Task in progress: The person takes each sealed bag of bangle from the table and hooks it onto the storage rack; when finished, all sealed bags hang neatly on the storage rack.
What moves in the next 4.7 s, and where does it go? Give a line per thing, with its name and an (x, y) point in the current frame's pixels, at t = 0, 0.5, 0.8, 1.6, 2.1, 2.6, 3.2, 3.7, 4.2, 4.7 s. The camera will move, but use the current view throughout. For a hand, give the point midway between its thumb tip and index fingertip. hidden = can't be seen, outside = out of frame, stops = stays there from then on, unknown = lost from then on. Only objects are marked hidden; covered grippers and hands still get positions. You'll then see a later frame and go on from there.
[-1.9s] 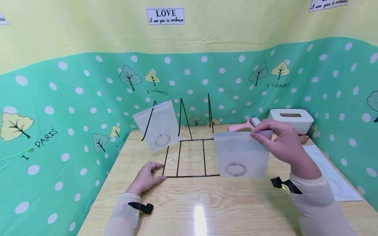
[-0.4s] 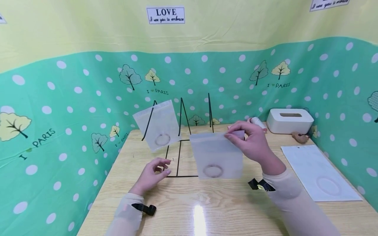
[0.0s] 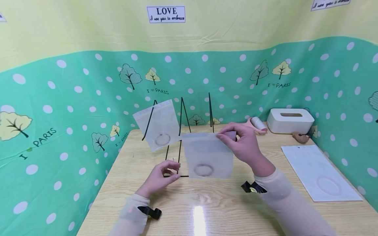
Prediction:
frosted bag with dark bangle: (208, 155) (200, 158) (197, 159) (193, 158) (189, 156) (184, 155) (181, 152) (181, 150) (180, 145) (181, 138)
left hand: (176, 172) (182, 179) (179, 176) (174, 171) (171, 170) (167, 169) (163, 168) (162, 166) (161, 161) (161, 153)
right hand: (218, 136) (208, 140) (205, 145) (201, 144) (197, 143) (191, 141) (188, 138) (195, 137) (197, 133) (197, 126)

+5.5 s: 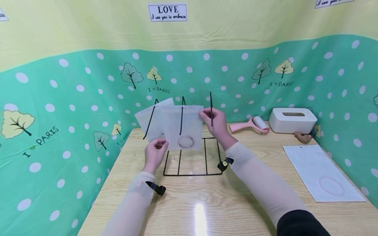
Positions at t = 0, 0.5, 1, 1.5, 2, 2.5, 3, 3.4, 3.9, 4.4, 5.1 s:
left hand: (165, 142) (166, 139) (167, 138) (166, 137) (166, 138) (166, 138) (166, 138) (166, 139) (165, 141) (164, 150) (163, 161)
right hand: (198, 112) (198, 108) (198, 105) (198, 106) (199, 107) (199, 108) (202, 109) (210, 109) (225, 114) (241, 121) (263, 128)

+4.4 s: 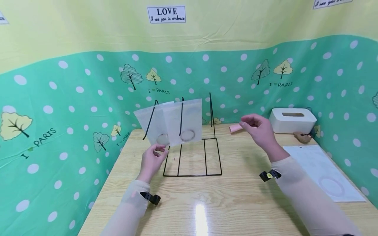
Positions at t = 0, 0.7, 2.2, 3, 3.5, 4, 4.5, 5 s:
frosted bag with pale pink bangle: (322, 172) (322, 172) (322, 172) (322, 172) (318, 173) (316, 172) stops
left hand: (164, 150) (163, 162) (165, 170) stops
right hand: (240, 121) (263, 128) (306, 137) (311, 145) (314, 146) unknown

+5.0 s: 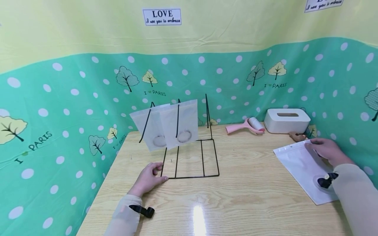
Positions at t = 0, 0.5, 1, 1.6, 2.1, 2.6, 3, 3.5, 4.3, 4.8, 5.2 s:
frosted bag with pale pink bangle: (308, 170) (307, 169) (302, 162) (296, 156) (293, 149) (288, 139) (283, 138) (273, 138) (256, 139) (247, 140) (240, 140)
right hand: (311, 143) (307, 141) (302, 135) (306, 129) (310, 125) (309, 120) (305, 117) (298, 117) (280, 117) (271, 116) (265, 116)

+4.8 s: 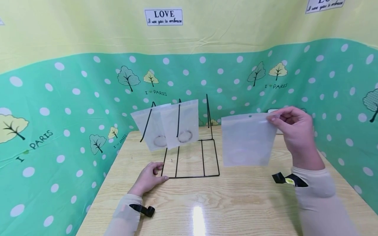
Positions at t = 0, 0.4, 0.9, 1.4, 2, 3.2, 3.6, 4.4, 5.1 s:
frosted bag with pale pink bangle: (247, 140) (241, 140) (234, 142) (226, 146) (217, 148) (209, 148) (208, 143) (207, 131) (207, 122)
left hand: (163, 172) (163, 171) (165, 164) (179, 167) (192, 170) (190, 168) (190, 162) (190, 148) (189, 138)
right hand: (272, 117) (265, 117) (257, 120) (247, 123) (237, 127) (227, 127) (226, 123) (223, 110) (221, 100)

